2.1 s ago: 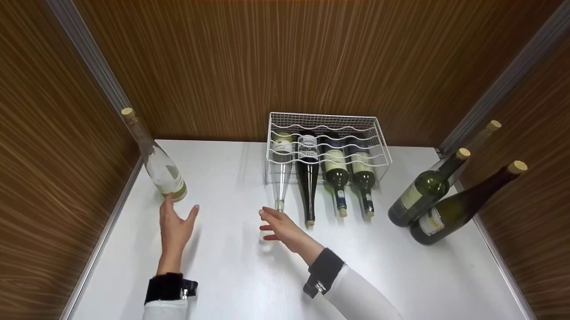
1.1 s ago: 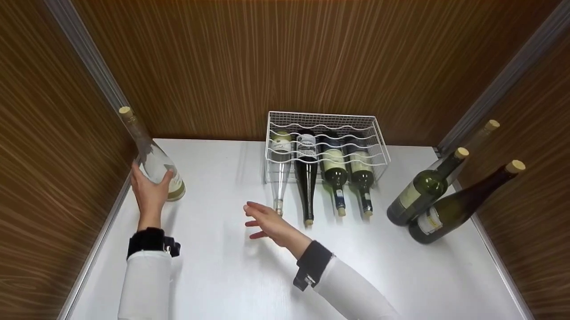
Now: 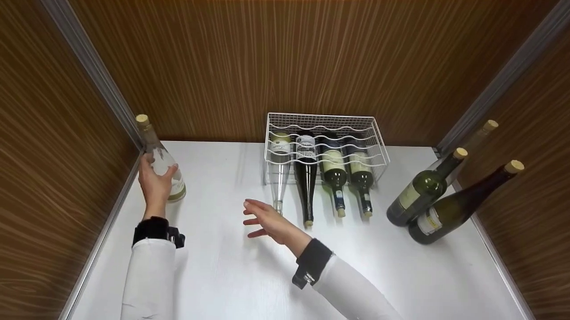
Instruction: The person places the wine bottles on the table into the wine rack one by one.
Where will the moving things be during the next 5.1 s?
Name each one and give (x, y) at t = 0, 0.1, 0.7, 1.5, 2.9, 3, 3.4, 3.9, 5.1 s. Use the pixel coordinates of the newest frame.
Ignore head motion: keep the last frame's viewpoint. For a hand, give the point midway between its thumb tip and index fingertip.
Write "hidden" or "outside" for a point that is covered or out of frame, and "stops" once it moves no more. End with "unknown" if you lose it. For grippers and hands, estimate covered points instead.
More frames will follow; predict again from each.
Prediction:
clear glass wine bottle with white and gold label: (162, 164) (166, 165) (182, 170) (214, 183) (230, 181) (231, 179) (249, 169) (274, 162) (335, 154)
left hand: (169, 157) (173, 157) (192, 162) (225, 181) (246, 189) (246, 188) (241, 187) (252, 192) (280, 203)
right hand: (249, 200) (250, 199) (250, 201) (257, 192) (258, 215) (259, 214) (273, 205) (293, 198) (347, 189)

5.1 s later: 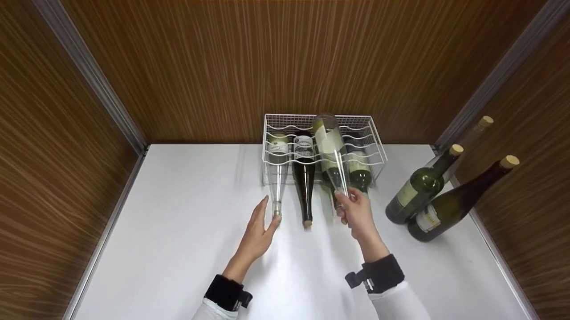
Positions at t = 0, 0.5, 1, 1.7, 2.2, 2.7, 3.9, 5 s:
clear glass wine bottle with white and gold label: (332, 153) (355, 151) (365, 150) stops
left hand: (278, 204) (296, 207) (305, 212) (309, 216) (309, 217) (310, 218) (310, 220) (332, 220)
right hand: (344, 188) (361, 182) (371, 179) (375, 175) (375, 172) (376, 174) stops

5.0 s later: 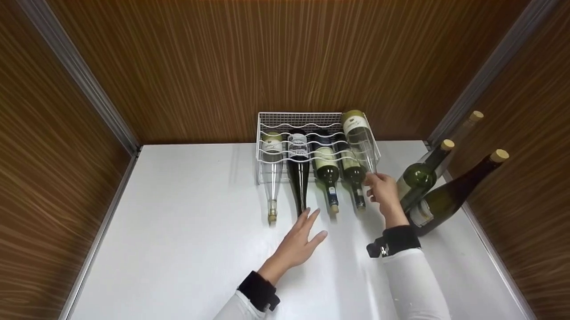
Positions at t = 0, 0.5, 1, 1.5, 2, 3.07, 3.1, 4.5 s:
dark olive tapered wine bottle: (447, 198) (447, 198) (447, 198) (447, 198) (447, 198) (445, 203) (445, 204) (373, 219)
right hand: (372, 173) (372, 173) (387, 172) (439, 185) (460, 192) (446, 196) (445, 197) (371, 214)

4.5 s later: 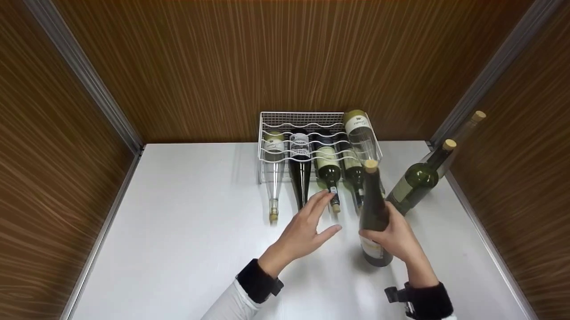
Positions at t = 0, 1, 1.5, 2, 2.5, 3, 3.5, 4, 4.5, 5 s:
dark olive tapered wine bottle: (374, 219) (332, 228) (330, 236) (323, 240) (313, 232) (307, 214) (311, 190) (306, 176) (317, 167) (323, 158)
left hand: (342, 207) (323, 207) (302, 223) (296, 238) (284, 239) (284, 226) (295, 218) (308, 209) (320, 199) (324, 185)
right hand: (373, 213) (337, 225) (328, 235) (319, 239) (310, 231) (322, 211) (333, 210) (337, 211) stops

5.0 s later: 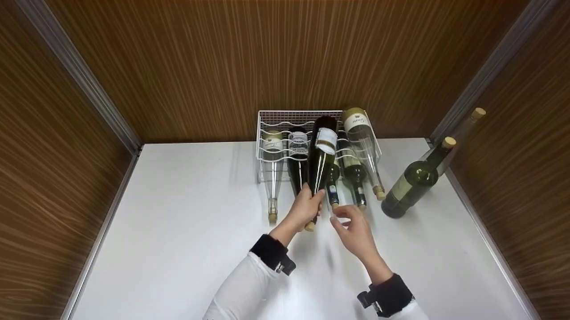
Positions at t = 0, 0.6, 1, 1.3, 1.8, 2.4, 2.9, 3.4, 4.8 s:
dark olive tapered wine bottle: (322, 157) (328, 150) (329, 149) stops
left hand: (323, 184) (328, 171) (337, 167) (342, 167) (344, 169) (344, 170) (346, 173) (348, 173) (324, 195)
right hand: (337, 212) (339, 211) (342, 212) (345, 212) (355, 204) (357, 205) (356, 206) (357, 207) (420, 193)

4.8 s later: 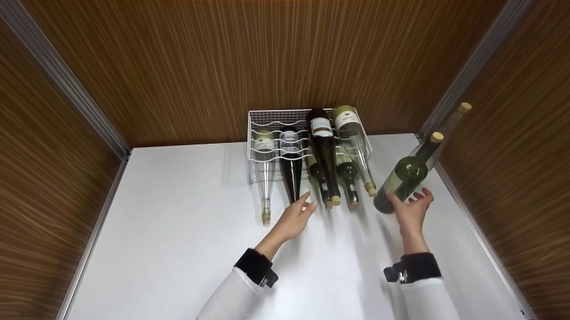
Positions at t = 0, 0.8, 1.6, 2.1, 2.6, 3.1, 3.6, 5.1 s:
green high-shouldered wine bottle: (406, 175) (406, 179) (397, 199) (381, 212) (361, 222) (347, 230) (340, 231) (280, 213)
left hand: (317, 193) (318, 210) (331, 200) (344, 193) (341, 197) (336, 215) (316, 240) (257, 239)
right hand: (410, 188) (409, 180) (398, 199) (383, 210) (365, 219) (351, 228) (341, 230) (349, 219)

